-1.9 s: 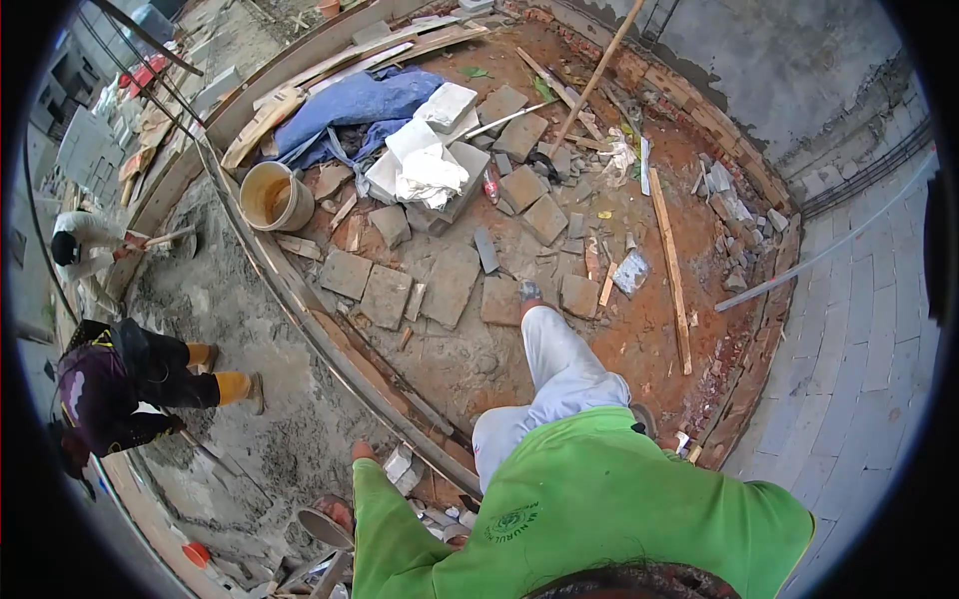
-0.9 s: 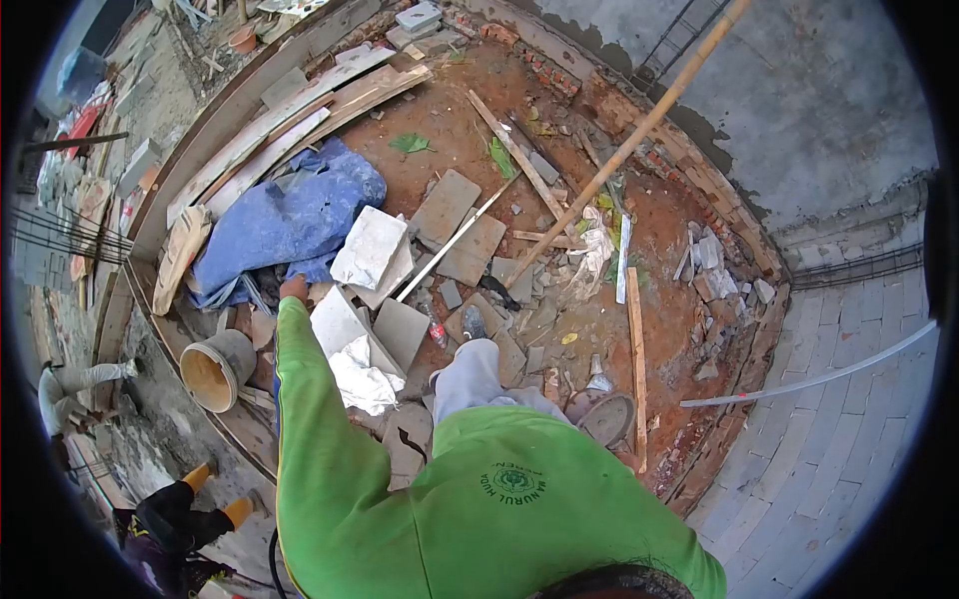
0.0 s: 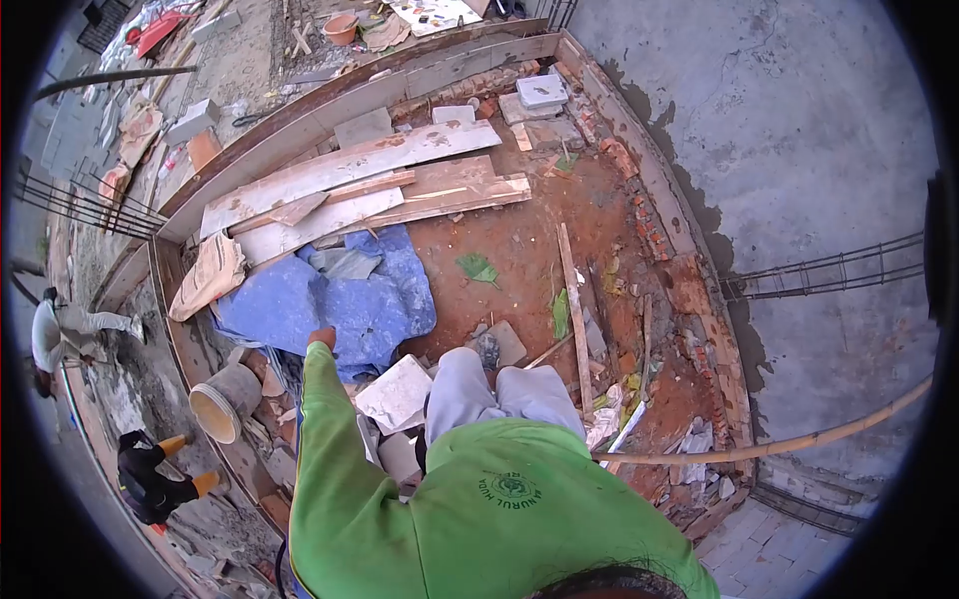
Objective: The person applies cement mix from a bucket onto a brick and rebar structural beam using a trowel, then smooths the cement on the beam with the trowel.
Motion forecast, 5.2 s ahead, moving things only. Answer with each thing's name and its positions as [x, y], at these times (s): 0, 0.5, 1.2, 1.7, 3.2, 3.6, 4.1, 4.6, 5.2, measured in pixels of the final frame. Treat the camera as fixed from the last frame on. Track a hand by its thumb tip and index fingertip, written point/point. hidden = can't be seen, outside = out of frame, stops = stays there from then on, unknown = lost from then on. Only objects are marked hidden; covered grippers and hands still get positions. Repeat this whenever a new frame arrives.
cement-stained red bucket with wire handle: [565, 449] [589, 284] [526, 105] [497, 42] [393, 45] [369, 34] hidden hidden [351, 42]
wooden-handled steel trowel: hidden [368, 82] [368, 82] [368, 82] [368, 82] [368, 82] [368, 82] [364, 74] [354, 38]
left hand: [332, 332]/[331, 337] [329, 223]/[323, 225] [282, 113]/[283, 129] [371, 72]/[365, 89] [393, 74]/[399, 69] unknown
right hand: [487, 308]/[499, 316] [441, 191]/[454, 204] [423, 62]/[433, 68] [515, 36]/[512, 41] [387, 19]/[394, 18] [377, 23]/[383, 21] [358, 12]/[362, 17] [375, 65]/[379, 64] [351, 33]/[351, 37]

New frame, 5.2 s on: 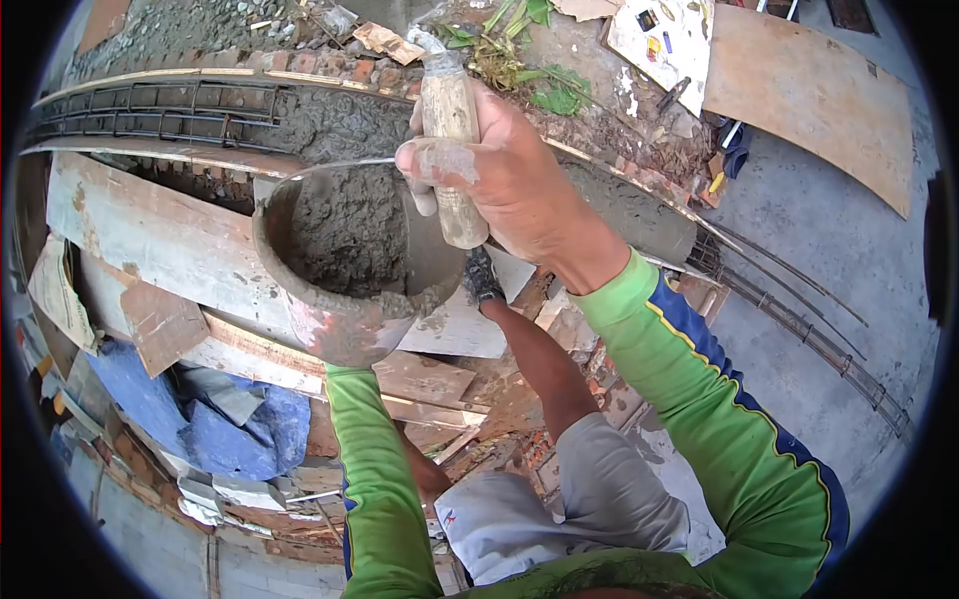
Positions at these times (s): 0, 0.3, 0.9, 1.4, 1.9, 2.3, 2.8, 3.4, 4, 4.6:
cement-stained red bucket with wire handle: [357, 262] [362, 143] [426, 133] [230, 304] [270, 292] [282, 293] [284, 287] [282, 278] stops
wooden-handled steel trowel: [441, 75] [448, 17] [568, 35] [250, 207] [341, 144] [475, 187] [328, 139] [600, 224] [612, 216] [500, 163]
right hand: [416, 145]/[414, 115] [406, 23]/[419, 12] [536, 48]/[531, 49] [243, 414]/[252, 373] [358, 200]/[360, 155] [499, 224]/[492, 198] [355, 162]/[351, 146] [642, 270]/[629, 240] [649, 252]/[643, 233] [556, 209]/[546, 188]

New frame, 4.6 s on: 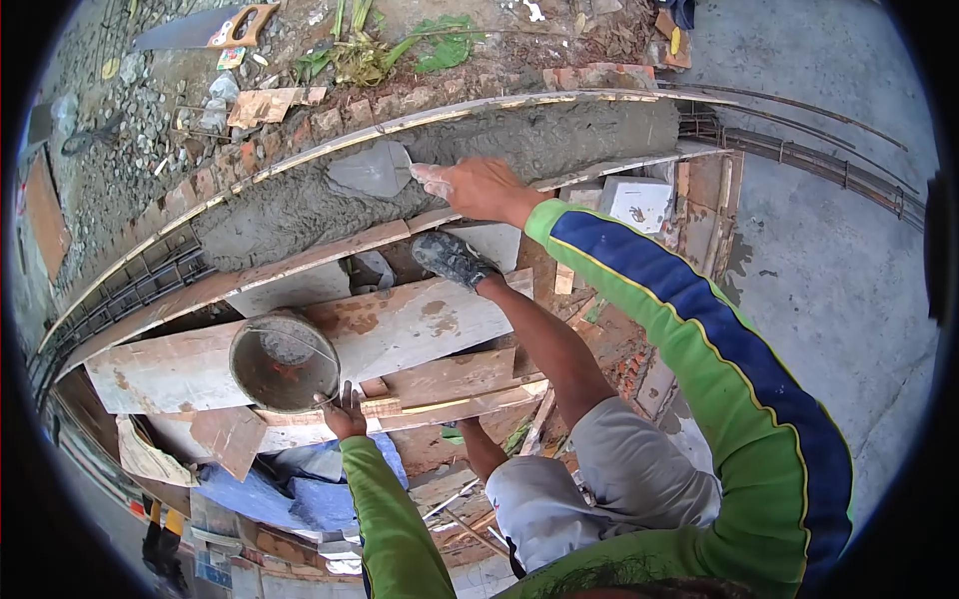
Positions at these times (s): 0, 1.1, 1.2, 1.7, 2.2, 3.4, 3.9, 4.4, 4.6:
wooden-handled steel trowel: [384, 171] [629, 157] [623, 152] [284, 250] [259, 238] [494, 205] [487, 162] [639, 153] [626, 164]
right hand: [447, 193]/[430, 175] [666, 186]/[666, 168] [658, 192]/[657, 169] [350, 236]/[310, 232] [294, 244]/[292, 216] [551, 242]/[548, 208] [538, 207]/[528, 176] [656, 183]/[659, 191] [658, 200]/[676, 198]

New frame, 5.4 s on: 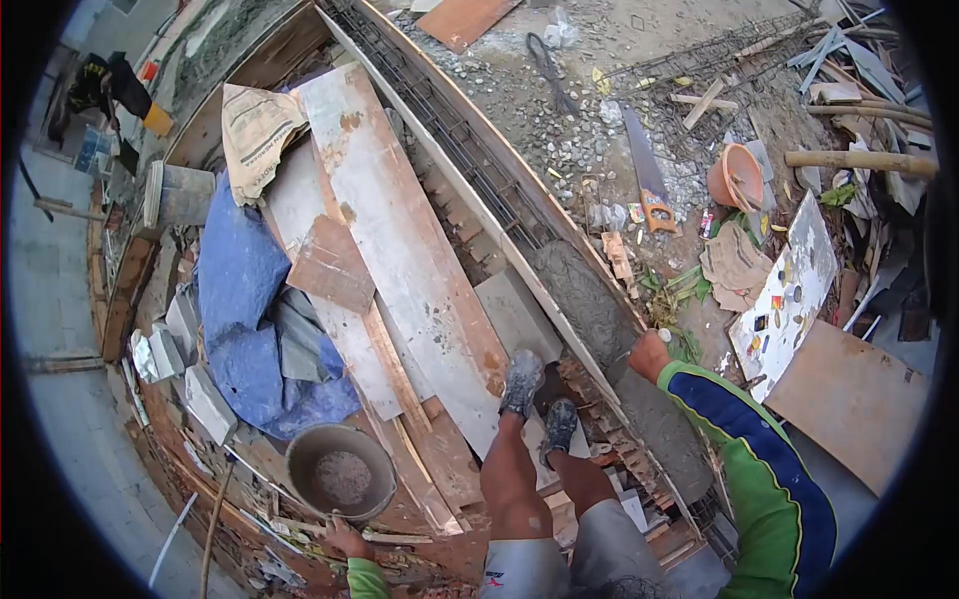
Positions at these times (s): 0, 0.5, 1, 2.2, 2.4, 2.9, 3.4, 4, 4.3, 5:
cement-stained red bucket with wire handle: [340, 472] [415, 518] [371, 411] [379, 396] [358, 406] [383, 458] outside outside outside outside
wooden-handled steel trowel: [653, 332] [580, 224] [612, 326] [630, 366] [637, 354] [669, 389] [745, 454] [671, 492] [511, 500] [266, 514]
left hand: [336, 515]/[334, 509] [404, 557]/[402, 554] [346, 453]/[352, 453] [344, 420]/[345, 419] [328, 435]/[331, 436] [368, 514]/[339, 483] outside outside outside outside
right hand: [640, 361]/[642, 361] [581, 242]/[586, 247] [617, 352]/[616, 357] [657, 386]/[654, 381] [655, 392]/[656, 388] [668, 425]/[667, 416] [741, 492]/[748, 475] [671, 522]/[673, 512] [524, 533]/[533, 521] [287, 534]/[290, 535]

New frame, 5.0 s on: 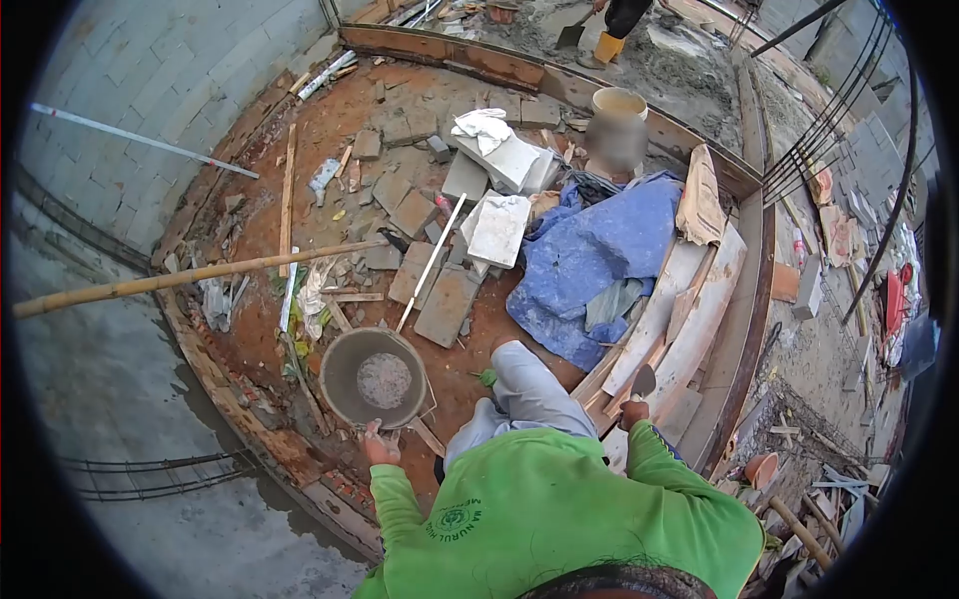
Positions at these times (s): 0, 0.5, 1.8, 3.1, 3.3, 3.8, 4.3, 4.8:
cement-stained red bucket with wire handle: [373, 379] [340, 251] [312, 89] [392, 9] outside [424, 10] [466, 10] [498, 32]
wooden-handled steel trowel: [641, 386] [562, 302] [478, 110] [417, 48] [405, 35] [414, 11] [462, 19] [460, 46]
left hand: [376, 422]/[371, 416] [333, 279]/[331, 277] [310, 87]/[310, 90] [387, 3]/[387, 6] outside outside/[415, 3] outside/[454, 2] [486, 21]/[483, 26]
right hand: [621, 404]/[621, 406] [549, 324]/[553, 330] [460, 117]/[459, 118] [405, 49]/[405, 51] [398, 35]/[398, 38] [411, 13]/[411, 16] [447, 16]/[446, 19] [448, 38]/[449, 41]

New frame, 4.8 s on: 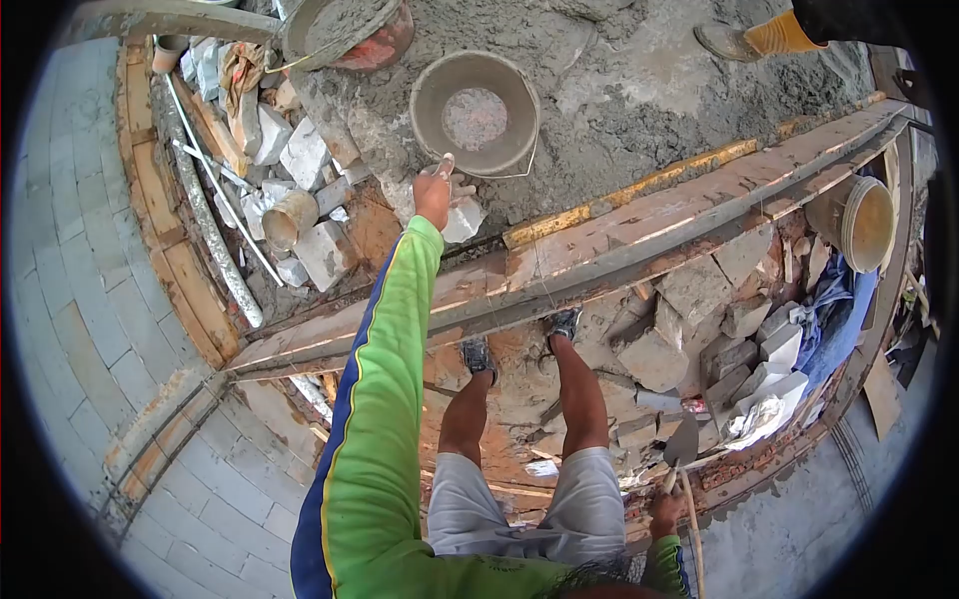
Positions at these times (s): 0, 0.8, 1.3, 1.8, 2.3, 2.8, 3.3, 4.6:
wooden-handled steel trowel: [679, 451] [729, 429] [653, 494] [615, 479] [828, 528] [712, 574] [698, 588] hidden
cement-stained red bucket with wire handle: [349, 30] [349, 30] [351, 15] [360, 2] [693, 503] [704, 530] [695, 540] hidden
left hand: [448, 163]/[452, 172] [234, 192]/[254, 202] [295, 40]/[304, 57] outside unknown
right hand: [662, 485]/[663, 479] [701, 468]/[698, 466] [620, 526]/[624, 520] [560, 528]/[570, 527] outside/[722, 593] [689, 580]/[688, 578] [700, 579]/[702, 573] [895, 334]/[885, 337]

